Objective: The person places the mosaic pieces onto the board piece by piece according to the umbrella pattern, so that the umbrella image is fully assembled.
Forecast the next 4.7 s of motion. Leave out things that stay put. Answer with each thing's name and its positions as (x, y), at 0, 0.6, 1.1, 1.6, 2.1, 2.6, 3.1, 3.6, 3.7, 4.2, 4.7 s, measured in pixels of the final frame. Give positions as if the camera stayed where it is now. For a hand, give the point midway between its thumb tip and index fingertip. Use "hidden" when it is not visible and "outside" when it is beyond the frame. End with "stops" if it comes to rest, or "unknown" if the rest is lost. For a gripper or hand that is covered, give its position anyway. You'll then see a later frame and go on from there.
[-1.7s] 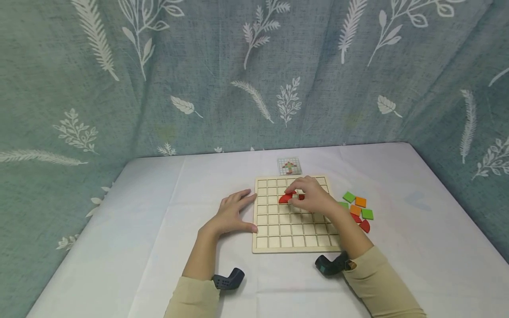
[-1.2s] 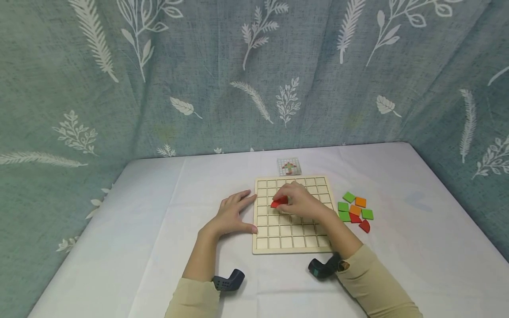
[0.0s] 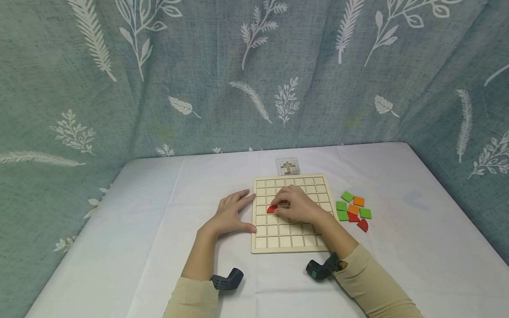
red quarter-circle tile: (363, 225) (363, 225) (363, 225) hidden hidden hidden hidden (365, 225) (365, 226) (365, 228) (361, 237)
right hand: (263, 209) (277, 208) (286, 207) (301, 208) (316, 210) (332, 213) (347, 219) (351, 224) (351, 225) (351, 228) (347, 238)

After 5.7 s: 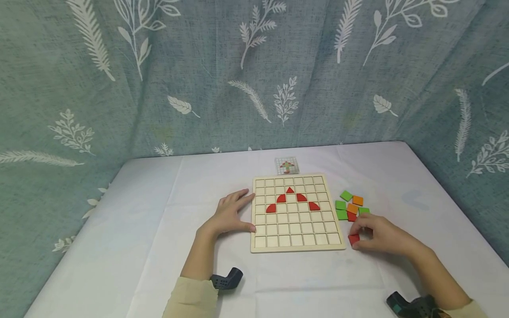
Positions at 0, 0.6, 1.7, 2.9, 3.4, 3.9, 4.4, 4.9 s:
red quarter-circle tile: (354, 238) (350, 235) (322, 228) (296, 238) stops
right hand: (341, 242) (334, 238) (308, 231) (282, 241) (281, 241) (281, 241) (287, 236) (301, 228)

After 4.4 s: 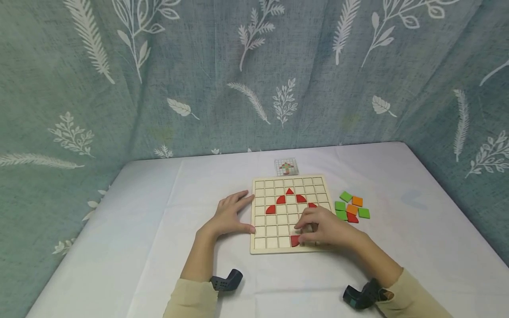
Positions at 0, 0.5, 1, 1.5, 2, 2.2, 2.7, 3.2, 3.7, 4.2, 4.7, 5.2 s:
red quarter-circle tile: (352, 218) (352, 218) (352, 218) (352, 217) (355, 221) (354, 220) (355, 226) (353, 223) (349, 223) (335, 218) (317, 215) (300, 218)
right hand: (287, 237) (301, 229) (326, 221) (337, 218) (341, 222) (343, 222) (343, 226) (342, 226) (338, 226) (325, 222) (306, 218) (290, 221)

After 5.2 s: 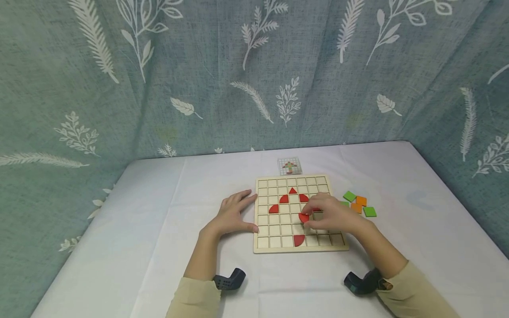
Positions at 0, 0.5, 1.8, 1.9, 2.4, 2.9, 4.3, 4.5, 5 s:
red quarter-circle tile: (304, 217) (291, 228) (288, 241) stops
right hand: (294, 221) (281, 230) (284, 233) (286, 232) (296, 219) (309, 207) (347, 189) (350, 191) (350, 197)

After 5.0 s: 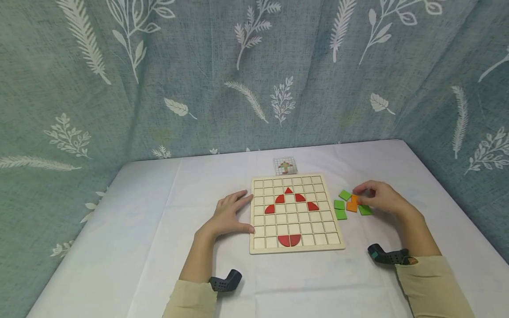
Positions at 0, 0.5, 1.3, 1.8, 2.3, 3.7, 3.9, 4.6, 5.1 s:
orange square tile: (355, 199) (357, 197) (346, 189) (333, 182) (317, 180) (292, 201) (292, 204) stops
right hand: (345, 196) (346, 197) (336, 189) (323, 183) (306, 181) (281, 201) (281, 203) (280, 208) (285, 205)

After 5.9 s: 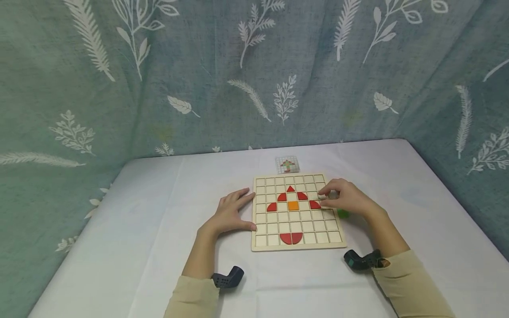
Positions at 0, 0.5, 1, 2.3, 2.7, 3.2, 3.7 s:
orange square tile: hidden hidden (353, 206) (350, 200) (342, 197) (329, 193) (315, 194)
right hand: (309, 199) (332, 198) (343, 202) (341, 200) (332, 197) (318, 195) (306, 196)

